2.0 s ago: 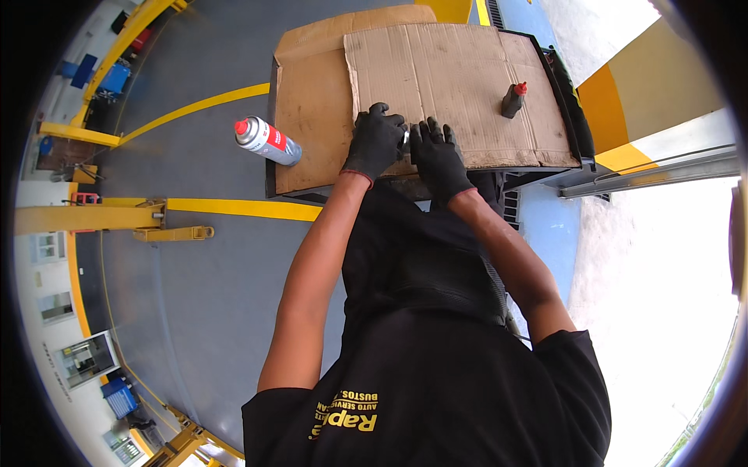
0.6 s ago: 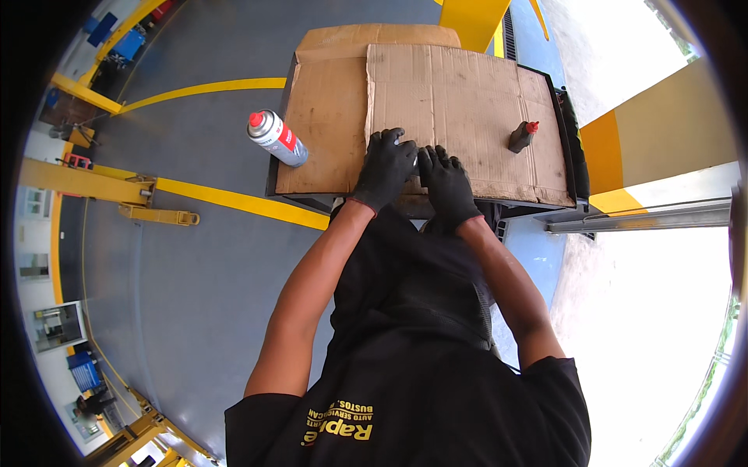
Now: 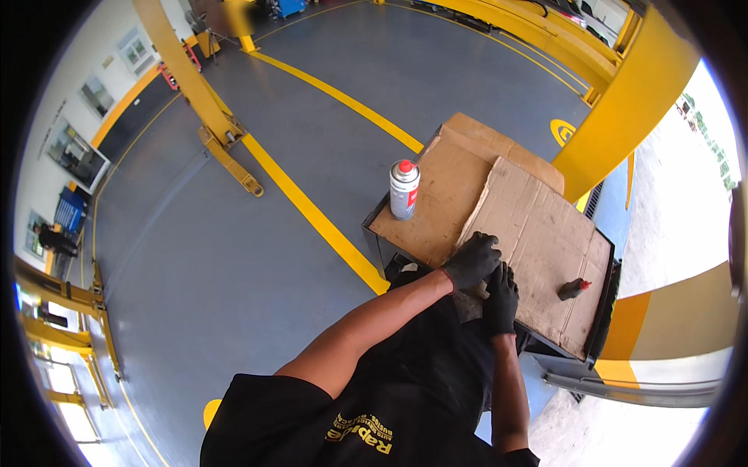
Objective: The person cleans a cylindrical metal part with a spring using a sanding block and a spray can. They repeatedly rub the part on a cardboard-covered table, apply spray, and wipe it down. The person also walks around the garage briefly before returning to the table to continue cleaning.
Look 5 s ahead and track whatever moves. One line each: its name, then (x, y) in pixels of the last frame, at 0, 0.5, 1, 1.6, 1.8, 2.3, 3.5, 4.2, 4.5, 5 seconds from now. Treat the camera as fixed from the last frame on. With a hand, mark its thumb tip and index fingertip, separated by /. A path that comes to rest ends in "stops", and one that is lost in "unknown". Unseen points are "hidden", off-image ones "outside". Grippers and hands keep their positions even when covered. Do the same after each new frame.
left hand: (489, 265)/(487, 262) (499, 254)/(497, 245) (497, 257)/(497, 252) (496, 258)/(495, 252) (497, 260)/(497, 252) (491, 266)/(491, 254) (504, 253)/(503, 247) stops
right hand: (489, 285)/(499, 262) (493, 284)/(505, 258) (481, 284)/(502, 255) (488, 278)/(506, 252) (491, 282)/(509, 257) (492, 275)/(504, 252) (488, 286)/(509, 258) (488, 281)/(508, 255) (490, 283)/(514, 259) (486, 284)/(505, 256)

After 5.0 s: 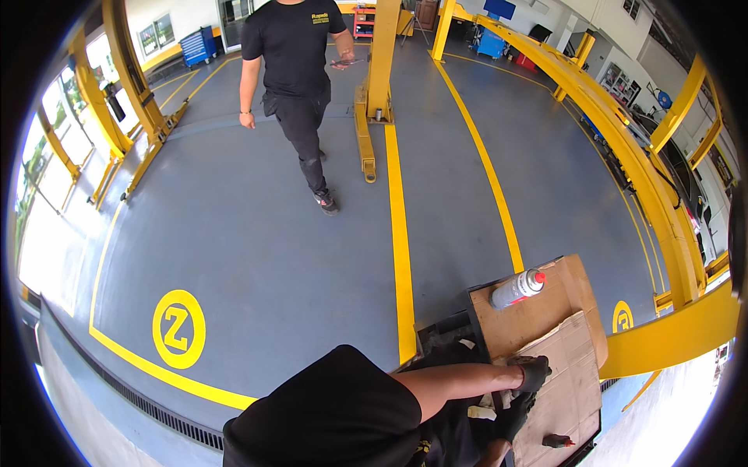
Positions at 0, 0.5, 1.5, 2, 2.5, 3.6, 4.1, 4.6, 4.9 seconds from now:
left hand: (528, 386)/(528, 383) (525, 387)/(528, 383) (518, 380)/(517, 377) (513, 378)/(514, 375) (507, 378)/(516, 377) (517, 377)/(517, 376) (514, 381)/(519, 376) (512, 381)/(519, 376) (507, 382)/(514, 374)
right hand: (503, 398)/(532, 389) (504, 400)/(535, 389) (505, 403)/(525, 390) (501, 403)/(521, 391) (507, 407)/(525, 393) (511, 399)/(526, 390) (518, 401)/(532, 392) (521, 402)/(532, 393) (517, 397)/(526, 388)

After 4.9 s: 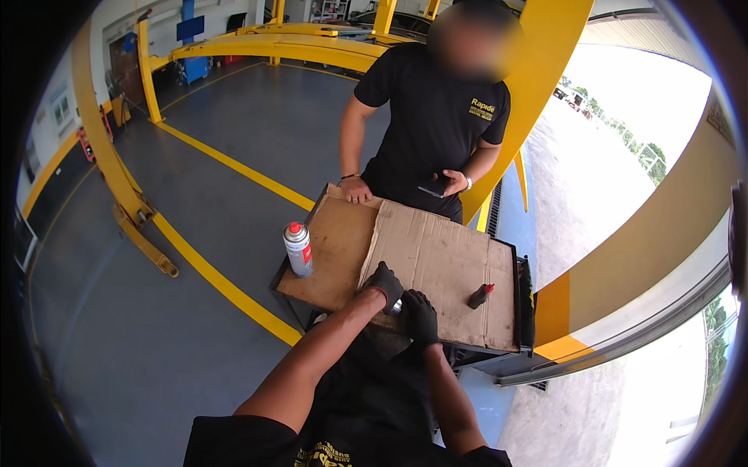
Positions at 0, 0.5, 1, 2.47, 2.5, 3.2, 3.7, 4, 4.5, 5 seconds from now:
right hand: (405, 306)/(403, 294) (405, 312)/(402, 296) (401, 310)/(400, 293) (392, 317)/(392, 296) (392, 316)/(392, 296) (399, 310)/(398, 289) stops

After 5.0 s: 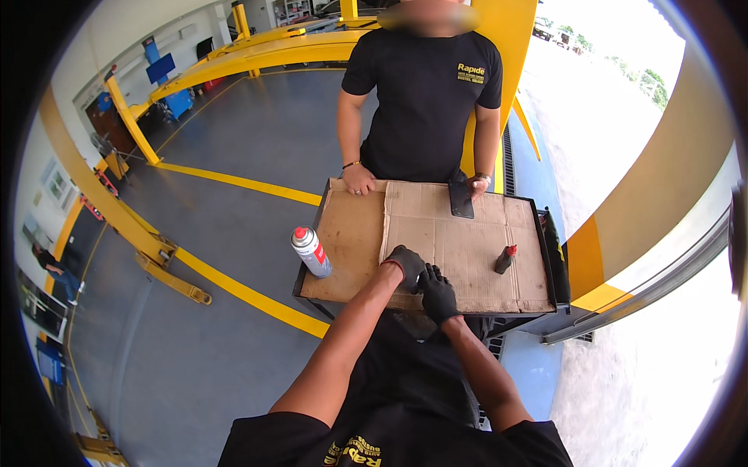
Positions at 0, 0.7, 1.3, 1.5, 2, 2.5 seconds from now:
right hand: (424, 289)/(423, 269) (424, 289)/(422, 271) (422, 294)/(420, 276) (424, 287)/(423, 267) (425, 295)/(422, 276) (454, 279)/(432, 287)

